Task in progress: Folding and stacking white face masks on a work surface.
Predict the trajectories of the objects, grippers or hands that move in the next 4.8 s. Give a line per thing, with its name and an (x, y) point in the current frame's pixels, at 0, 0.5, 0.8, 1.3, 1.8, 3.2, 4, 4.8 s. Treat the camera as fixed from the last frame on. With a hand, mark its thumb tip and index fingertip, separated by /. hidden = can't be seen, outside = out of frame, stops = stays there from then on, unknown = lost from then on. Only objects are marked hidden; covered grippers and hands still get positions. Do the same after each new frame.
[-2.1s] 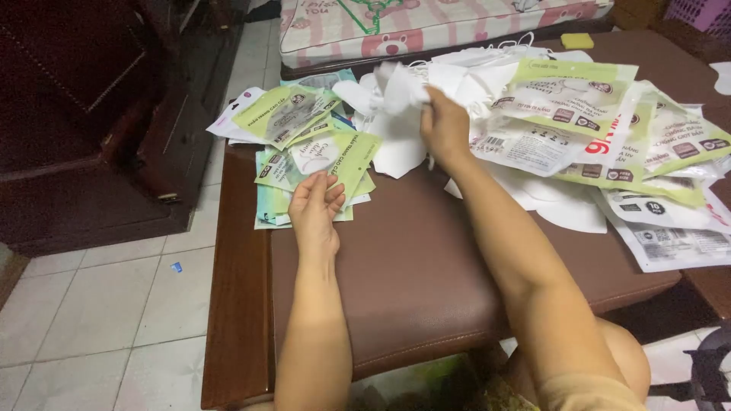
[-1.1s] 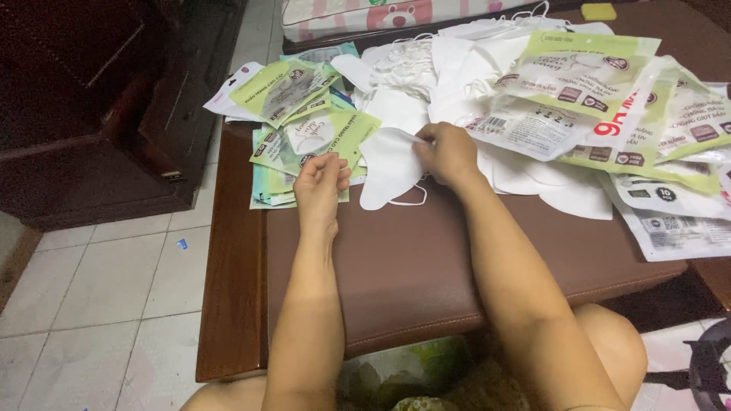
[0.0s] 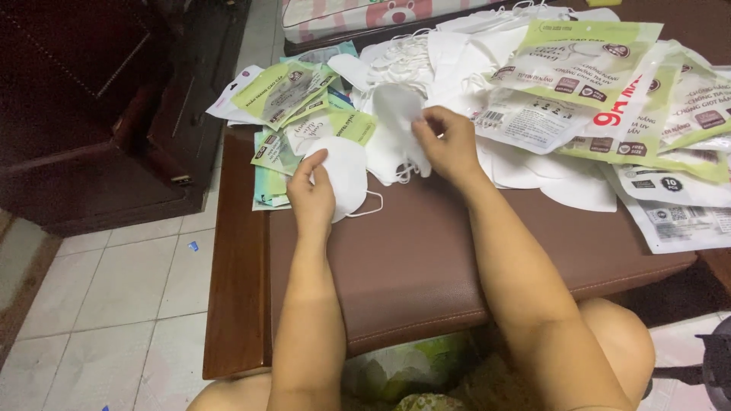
stack of white face masks: (340, 177) (343, 180) (335, 157) (325, 171) (333, 180) (345, 169) (341, 169) (335, 169)
white face mask: (400, 126) (387, 131) (387, 138) (326, 171) (333, 180) hidden hidden hidden
white face mask: hidden hidden hidden (388, 137) (390, 146) (348, 162) hidden hidden
left hand: (319, 171)/(325, 153) (320, 148)/(328, 146) (334, 150)/(321, 140) (303, 161)/(290, 146) (308, 171)/(317, 156) (306, 146)/(316, 147) (296, 141)/(298, 132) (306, 163)/(303, 149)
right hand: (418, 123)/(416, 119) (408, 127)/(412, 127) (394, 138)/(393, 129) (400, 150)/(404, 132) (410, 143)/(420, 129) (381, 159)/(384, 163) (374, 153)/(373, 156) (403, 143)/(400, 134)

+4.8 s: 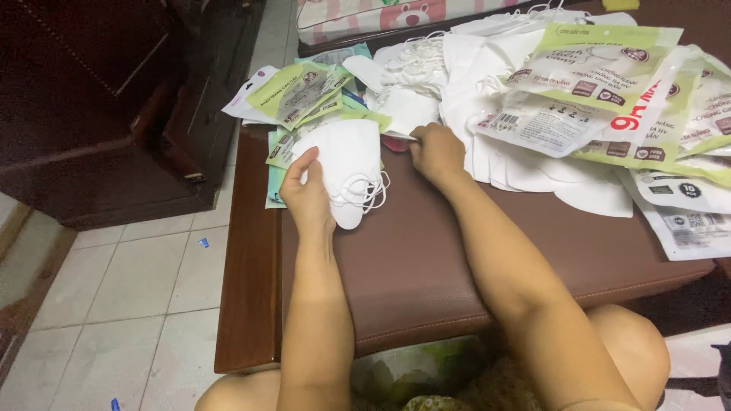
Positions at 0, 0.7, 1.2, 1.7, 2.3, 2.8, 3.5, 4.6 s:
stack of white face masks: (347, 169) (349, 179) (376, 191) (376, 188) (368, 172) (347, 172) (363, 179) (354, 176)
white face mask: (408, 115) (403, 151) (386, 171) (385, 171) (372, 155) (345, 157) hidden hidden
white face mask: hidden hidden hidden hidden hidden hidden (465, 104) (426, 145)
left hand: (319, 163)/(316, 149) (339, 150)/(338, 146) (358, 155)/(363, 154) (356, 156)/(364, 155) (328, 149)/(339, 146) (322, 161)/(286, 141) (334, 168)/(336, 154) (327, 170)/(333, 156)
right hand: (415, 145)/(411, 135) (416, 117)/(414, 108) (395, 133)/(392, 123) (391, 133)/(387, 125) (405, 131)/(412, 124) (409, 145)/(414, 140) (456, 140)/(456, 135) (446, 101)/(444, 96)

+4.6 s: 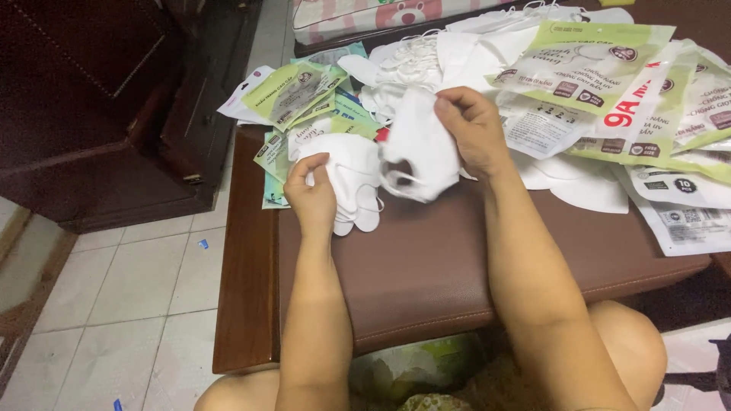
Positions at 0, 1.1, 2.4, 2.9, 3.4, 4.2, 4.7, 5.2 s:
stack of white face masks: (348, 177) (368, 186) (363, 186) (360, 179) (358, 179) (378, 197) stops
white face mask: (420, 145) (378, 183) (363, 182) (360, 176) (358, 175) hidden hidden hidden
white face mask: hidden hidden (464, 101) (459, 96) (408, 98) (381, 197) (380, 197) (380, 190)
left hand: (322, 172)/(327, 158) (330, 154)/(337, 151) (342, 163)/(329, 148) (329, 162)/(327, 150) (331, 162)/(330, 150) (347, 156)/(357, 160) (348, 159)/(351, 160) (341, 157)/(343, 158)
right hand: (440, 100)/(438, 96) (399, 152)/(400, 151) (389, 154)/(392, 148) (430, 146)/(436, 119) (418, 118)/(416, 94) (390, 157)/(389, 146) (399, 159)/(401, 146) (406, 142)/(409, 127)

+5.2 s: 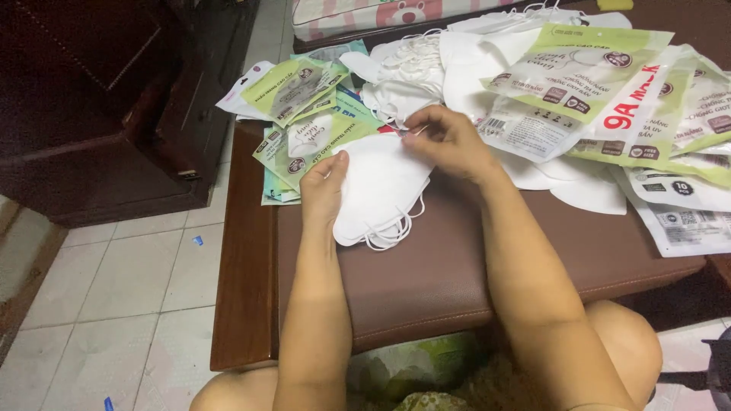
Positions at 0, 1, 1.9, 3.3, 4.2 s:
stack of white face masks: (377, 191) (369, 193) (380, 182) (355, 164) (353, 167)
pile of green and clear 9A mask packets: (613, 98) (613, 98) (613, 98) (688, 109) (658, 110)
left hand: (340, 154)/(341, 156) (348, 162)/(342, 156) (367, 177)/(370, 165) (339, 163)/(340, 154) (335, 165)/(335, 155)
right hand: (405, 140)/(409, 126) (378, 152)/(387, 138) (410, 134)/(413, 119) (493, 107)/(503, 68) (439, 86)/(430, 72)

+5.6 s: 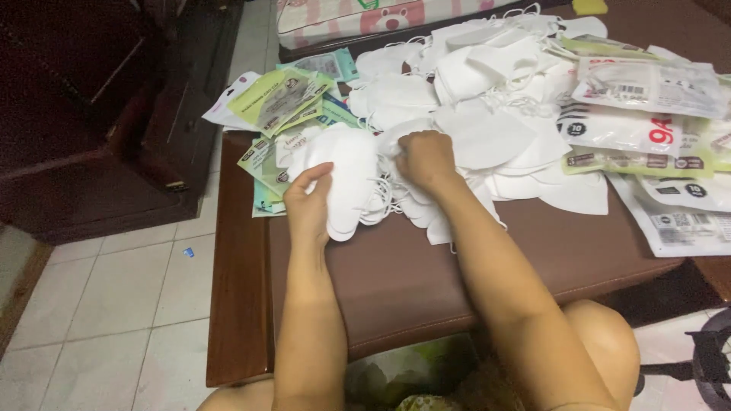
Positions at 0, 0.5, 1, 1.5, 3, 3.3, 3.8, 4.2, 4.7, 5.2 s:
stack of white face masks: (346, 178) (349, 182) (351, 182) (344, 177) (342, 171) (361, 169) (371, 193) (374, 194) (364, 206) (369, 194)
white face mask: hidden hidden hidden (471, 130) (394, 186) (399, 167) (372, 176) (376, 183) (398, 167) (410, 137)
bunch of loose white face masks: (420, 188) (438, 208) stops
left hand: (330, 177)/(330, 166) (334, 178)/(335, 166) (332, 181)/(337, 167) (327, 177)/(329, 161) (343, 167)/(339, 158) (409, 214)/(369, 154) (360, 165)/(365, 172) (345, 161)/(346, 158) (328, 159)/(335, 177) (362, 174)/(352, 170)
right hand: (401, 158)/(400, 144) (397, 162)/(397, 134) (430, 128)/(430, 114) (494, 164)/(484, 133) (408, 151)/(400, 127) (408, 137)/(401, 129) (385, 150)/(397, 118) (389, 151)/(397, 133) (424, 120)/(429, 116) (415, 158)/(419, 123)

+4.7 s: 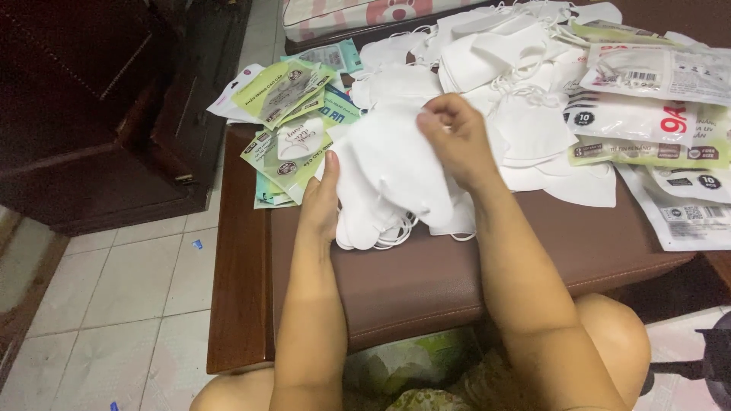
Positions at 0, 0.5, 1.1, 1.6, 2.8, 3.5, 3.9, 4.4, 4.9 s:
stack of white face masks: (365, 200) (371, 187) (367, 185) (363, 177) (353, 166) (326, 156) (302, 154) (358, 178) (317, 169)
white face mask: (400, 160) (413, 129) (421, 119) (437, 128) (406, 158) (364, 169) (402, 122) (369, 177) (319, 163)
left hand: (328, 152)/(337, 171) (363, 167)/(354, 164) (353, 164)/(328, 152) (346, 153)/(339, 154) (340, 146)/(329, 146) (309, 151)/(301, 141) (293, 153)/(281, 150) (349, 157)/(336, 147) (298, 164)/(224, 141)
right hand: (426, 112)/(432, 107) (418, 150)/(422, 115) (449, 109)/(452, 106) (469, 102)/(463, 98) (426, 113)/(427, 104) (398, 143)/(395, 131) (433, 105)/(431, 104) (383, 141)/(388, 137) (395, 180)/(396, 159)

